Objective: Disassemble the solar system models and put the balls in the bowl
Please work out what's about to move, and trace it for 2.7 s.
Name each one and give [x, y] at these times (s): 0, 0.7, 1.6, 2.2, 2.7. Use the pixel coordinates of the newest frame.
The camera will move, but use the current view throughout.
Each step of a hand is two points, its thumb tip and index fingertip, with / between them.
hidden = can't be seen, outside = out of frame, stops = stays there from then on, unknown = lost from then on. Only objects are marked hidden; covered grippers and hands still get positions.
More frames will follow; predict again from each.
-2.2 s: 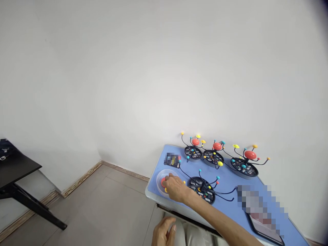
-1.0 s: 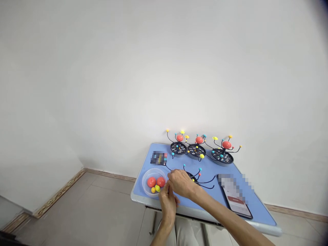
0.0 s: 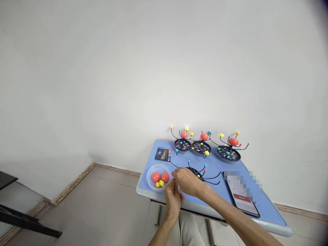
small yellow-orange ball: [174, 175] [177, 180] [156, 186] hidden hidden
left hand: [179, 178]/[181, 186] [179, 179]/[182, 188] [176, 188]/[178, 194] [164, 168]/[166, 163] [168, 161]/[170, 158]
right hand: [180, 181]/[177, 181] [180, 180]/[176, 182] [158, 180]/[154, 182] [167, 149]/[169, 152] [169, 157]/[169, 156]

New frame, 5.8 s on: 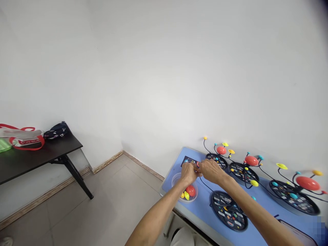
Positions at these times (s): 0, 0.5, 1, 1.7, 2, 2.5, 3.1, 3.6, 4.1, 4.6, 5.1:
small blue ball: hidden [198, 168] [197, 169] [198, 169] [198, 168] [198, 168] [198, 168] [190, 169] [188, 177] [189, 179] [190, 181]

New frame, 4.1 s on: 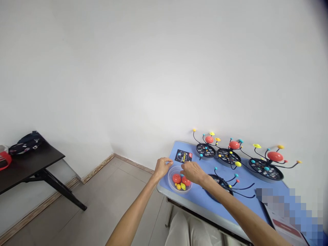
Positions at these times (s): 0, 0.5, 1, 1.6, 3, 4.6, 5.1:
small light blue ball: [216, 169] [216, 169] [218, 168] [218, 165] [215, 169] [206, 167] [181, 166]
left hand: [172, 163]/[174, 162] [198, 171]/[201, 172] [212, 173]/[213, 171] [219, 174]/[221, 173] [219, 176]/[220, 180] [213, 178]/[213, 182] unknown
right hand: [182, 171]/[184, 172] [230, 163]/[230, 169] [218, 165]/[219, 171] [219, 167]/[219, 169] [216, 172]/[218, 177] [208, 167]/[208, 172] [185, 166]/[181, 166]

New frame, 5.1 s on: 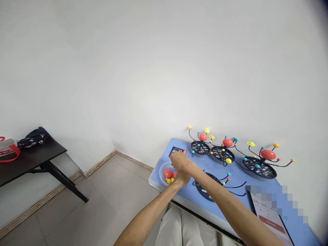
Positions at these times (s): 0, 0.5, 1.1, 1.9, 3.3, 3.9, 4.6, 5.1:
small teal ball: [229, 174] [229, 174] [229, 174] [232, 179] [232, 180] [237, 175] [172, 164] [175, 170]
right hand: [176, 162]/[173, 162] [181, 161]/[181, 162] [235, 176]/[222, 170] [231, 179]/[229, 184] [234, 183]/[230, 183] [237, 174]/[236, 177] [173, 168]/[171, 168] [194, 161]/[193, 164]

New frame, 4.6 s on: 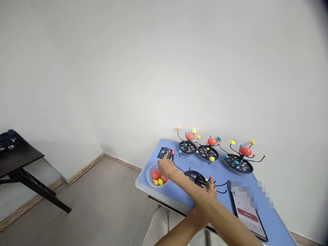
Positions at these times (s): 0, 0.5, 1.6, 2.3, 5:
small red ball: [211, 176] hidden [211, 178] [208, 177] [161, 165]
left hand: [216, 189]/[215, 179] [211, 191]/[214, 189] [207, 187]/[208, 182] [207, 185]/[208, 186] unknown
right hand: [160, 169]/[159, 169] [179, 160]/[179, 164] [210, 177]/[211, 183] [211, 177]/[210, 183] [160, 169]/[161, 163]

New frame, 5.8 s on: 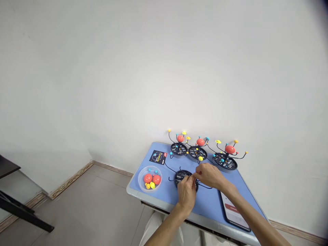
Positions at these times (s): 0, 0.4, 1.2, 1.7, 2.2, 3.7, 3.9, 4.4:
tiny yellow ball: [195, 175] [196, 173] [193, 171] [191, 170] [192, 172] [148, 171] hidden hidden
left hand: [192, 178]/[197, 177] [193, 176]/[198, 175] [191, 175]/[197, 177] [190, 174]/[195, 177] [189, 174]/[195, 175] [155, 217]/[162, 211] [152, 216]/[158, 211] [162, 210]/[168, 206]
right hand: [197, 173]/[199, 180] [200, 172]/[200, 178] [198, 171]/[195, 173] [196, 170]/[191, 171] [194, 168]/[194, 172] [151, 172]/[149, 173] [153, 173]/[151, 174] [189, 192]/[185, 192]

